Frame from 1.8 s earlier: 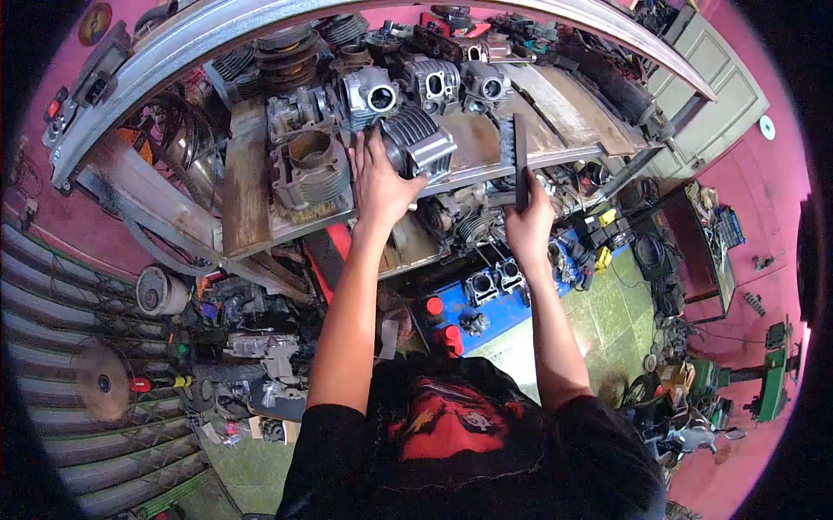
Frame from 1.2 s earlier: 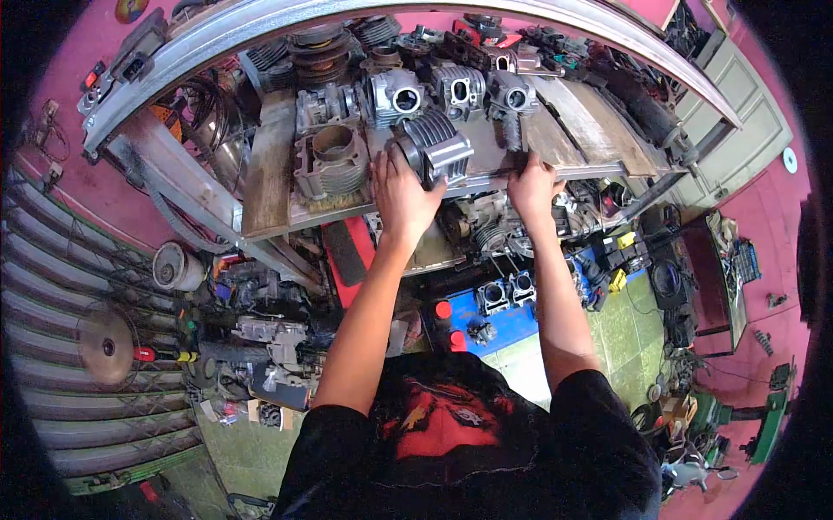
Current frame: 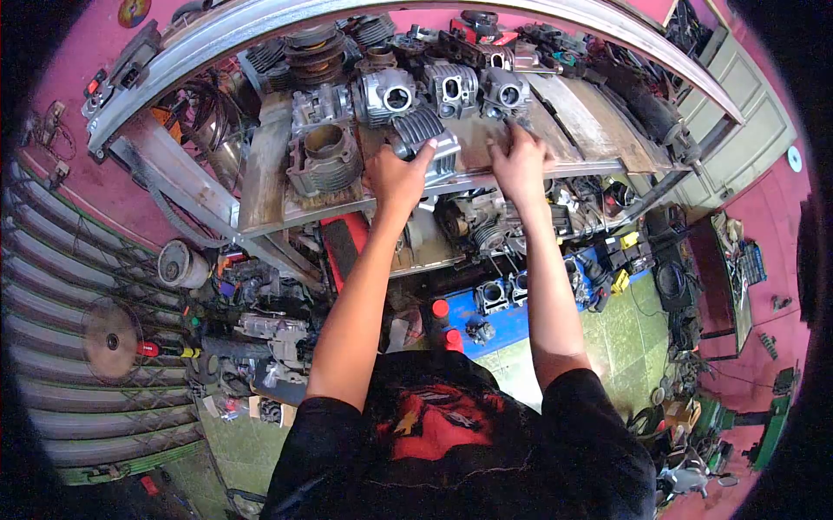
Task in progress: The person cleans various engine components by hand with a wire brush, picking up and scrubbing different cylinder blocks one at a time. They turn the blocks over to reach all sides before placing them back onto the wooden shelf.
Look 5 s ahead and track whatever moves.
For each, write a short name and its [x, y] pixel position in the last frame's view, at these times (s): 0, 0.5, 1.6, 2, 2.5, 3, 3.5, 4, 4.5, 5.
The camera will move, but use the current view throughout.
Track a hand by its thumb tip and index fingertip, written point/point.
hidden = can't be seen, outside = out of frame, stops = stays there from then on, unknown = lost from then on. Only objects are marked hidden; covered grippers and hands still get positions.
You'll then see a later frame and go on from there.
wire brush: [523, 135] [517, 158] stops
silver finned cylinder block: [424, 140] [447, 131] [400, 146] [398, 146] [386, 140] stops
left hand: [432, 145]/[406, 153] [462, 150]/[433, 136] [379, 166]/[398, 128] [376, 165]/[393, 127] [427, 328]/[429, 315] [431, 365]/[434, 353] [455, 349]/[457, 332] [494, 313]/[487, 295] [491, 306]/[485, 288] [491, 305]/[481, 289]
right hand: [491, 146]/[512, 124] [466, 148]/[467, 113] [411, 168]/[421, 125] [410, 173]/[422, 127] [473, 351]/[478, 324] [493, 435]/[500, 428] [510, 383]/[515, 369] [507, 314]/[511, 301] [502, 308]/[504, 301] [506, 301]/[505, 295]

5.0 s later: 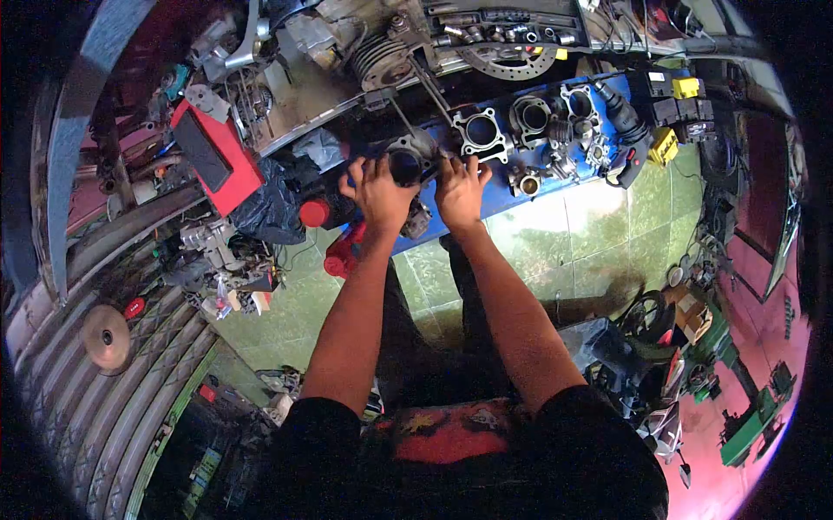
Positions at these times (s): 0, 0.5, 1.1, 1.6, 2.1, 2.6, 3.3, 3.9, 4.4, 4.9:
dark finned cylinder block: [410, 161] [383, 184] [329, 312] hidden hidden hidden hidden hidden hidden hidden
left hand: [415, 183]/[391, 157] [394, 206]/[359, 189] [352, 343]/[274, 317] unknown
right hand: [444, 174]/[443, 160] [426, 194]/[419, 167] [412, 358]/[377, 321] unknown

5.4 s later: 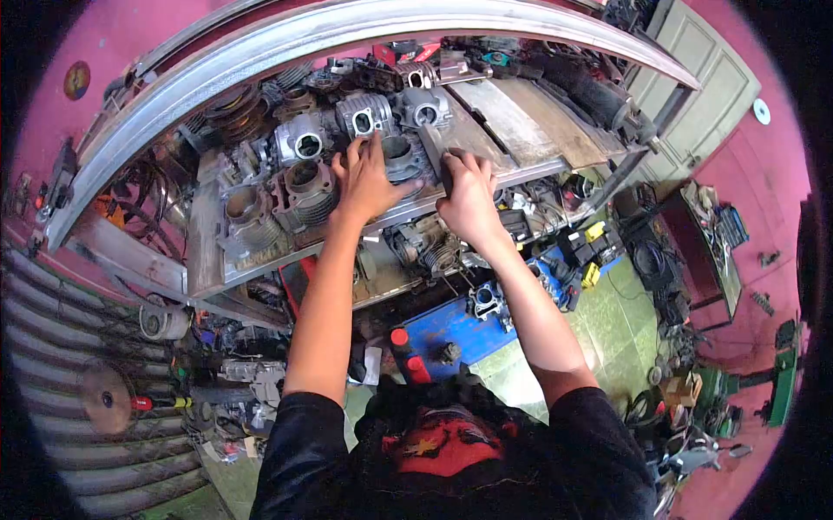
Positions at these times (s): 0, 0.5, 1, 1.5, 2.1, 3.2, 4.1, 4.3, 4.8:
wire brush: [440, 162] [418, 130] [410, 127] [414, 130] [423, 138] [474, 189] [417, 144] [424, 149] [424, 150]
left hand: [413, 187]/[372, 131] [415, 184]/[378, 139] [416, 185]/[378, 138] [415, 184]/[379, 139] [417, 185]/[377, 138] [415, 178]/[377, 154] [381, 153]/[377, 140] stops
right hand: [447, 197]/[447, 154] [428, 160]/[426, 133] [431, 159]/[425, 131] [439, 164]/[427, 132] [442, 174]/[434, 141] [474, 233]/[483, 187] [428, 173]/[426, 142] [432, 182]/[432, 149] [434, 182]/[432, 148]

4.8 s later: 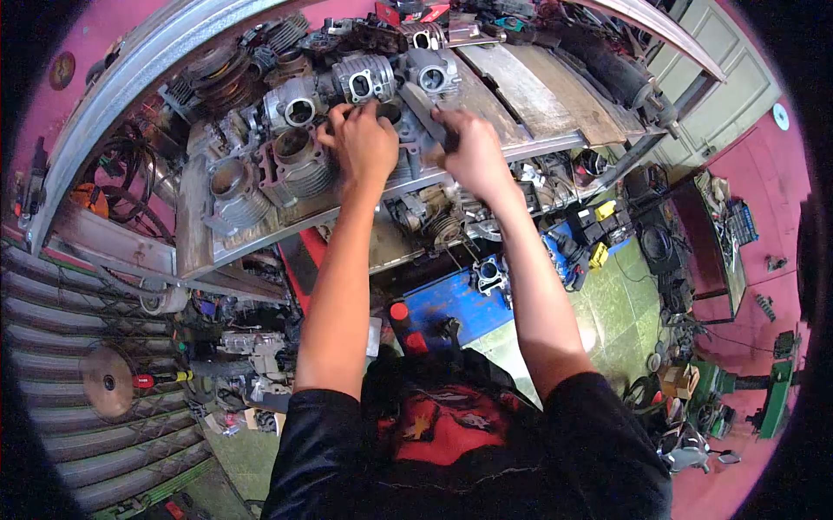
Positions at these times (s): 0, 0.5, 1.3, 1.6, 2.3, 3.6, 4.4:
wire brush: [428, 116] [434, 126] [399, 99] [415, 120] [497, 206] [408, 92] [440, 121]
left hand: [379, 121]/[374, 108] [379, 120]/[374, 109] [377, 120]/[368, 108] [377, 121]/[370, 107] [397, 133]/[370, 112] [389, 115]/[380, 111] [387, 113]/[381, 106]
right hand: [439, 153]/[438, 114] [456, 165]/[443, 124] [430, 129]/[407, 100] [448, 156]/[423, 121] [507, 258]/[507, 207] [436, 116]/[413, 90] [472, 158]/[449, 124]

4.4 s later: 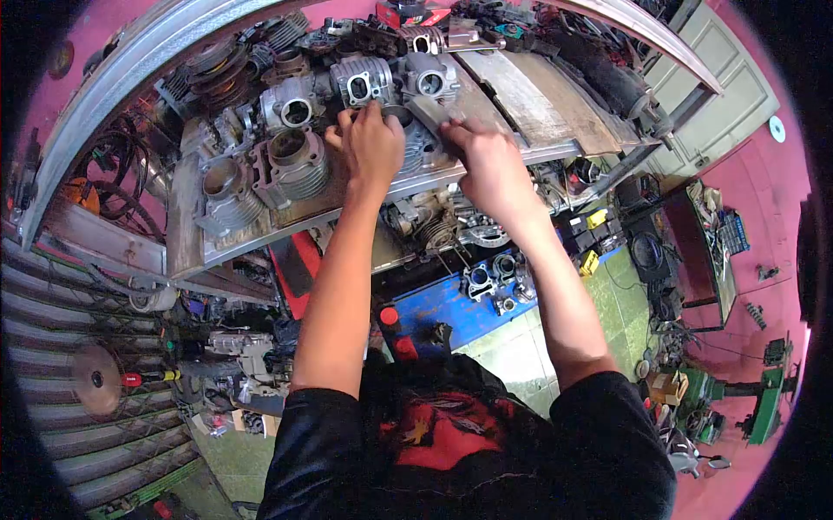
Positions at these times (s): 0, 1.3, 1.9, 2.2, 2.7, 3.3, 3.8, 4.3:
wire brush: [439, 127] [454, 153] [505, 232] [492, 219] [426, 131] [429, 148] [414, 126] [413, 101]
dark finned cylinder block: [407, 139] [402, 140] [402, 140] [395, 142] [397, 152] [401, 155] [392, 147] [391, 144]
left hand: [385, 117]/[379, 110] [391, 113]/[380, 111] [411, 137]/[368, 126] [419, 133]/[360, 126] [385, 119]/[380, 118] [383, 124]/[374, 122] stops
right hand: [470, 165]/[447, 130] [477, 202]/[464, 153] [504, 279]/[513, 233] [497, 270]/[501, 219] [440, 182]/[432, 133] [436, 197]/[431, 155] [435, 166]/[421, 125] [430, 134]/[421, 96]

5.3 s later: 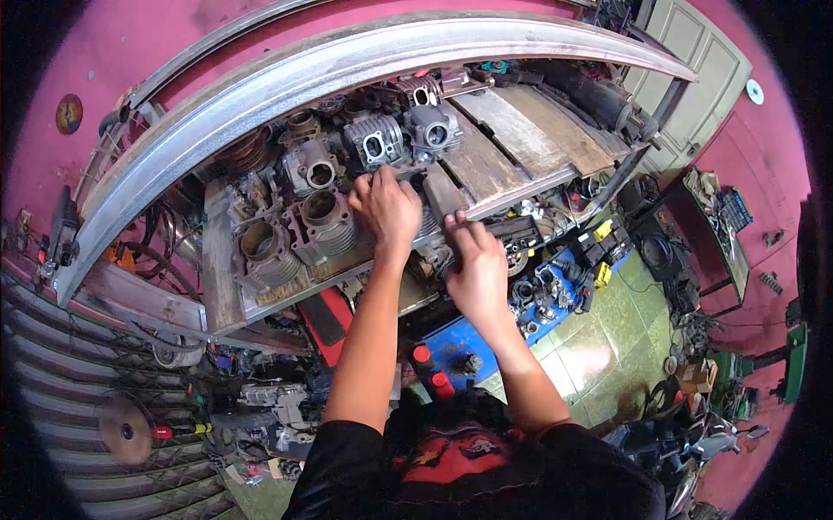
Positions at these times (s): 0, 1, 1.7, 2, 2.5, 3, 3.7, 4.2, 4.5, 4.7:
wire brush: [445, 205] [500, 182] [500, 182] [500, 182] [500, 182] [489, 180] [415, 151] [426, 163] [425, 165] [448, 184]
dark finned cylinder block: [414, 204] [417, 200] [427, 194] [418, 190] [415, 184] stops
left hand: [399, 183]/[394, 178] [420, 231]/[420, 168] [439, 228]/[409, 176] [439, 214]/[395, 180] [435, 210]/[391, 183] [448, 207]/[380, 180] [446, 209]/[385, 184] stops
right hand: [464, 266]/[451, 220] [446, 236]/[456, 194] [443, 226]/[451, 168] [443, 215]/[431, 165] [460, 211]/[457, 166] [509, 228]/[510, 190] [470, 193]/[441, 156] [487, 210]/[455, 174] [480, 220]/[453, 184] [506, 244]/[477, 204]

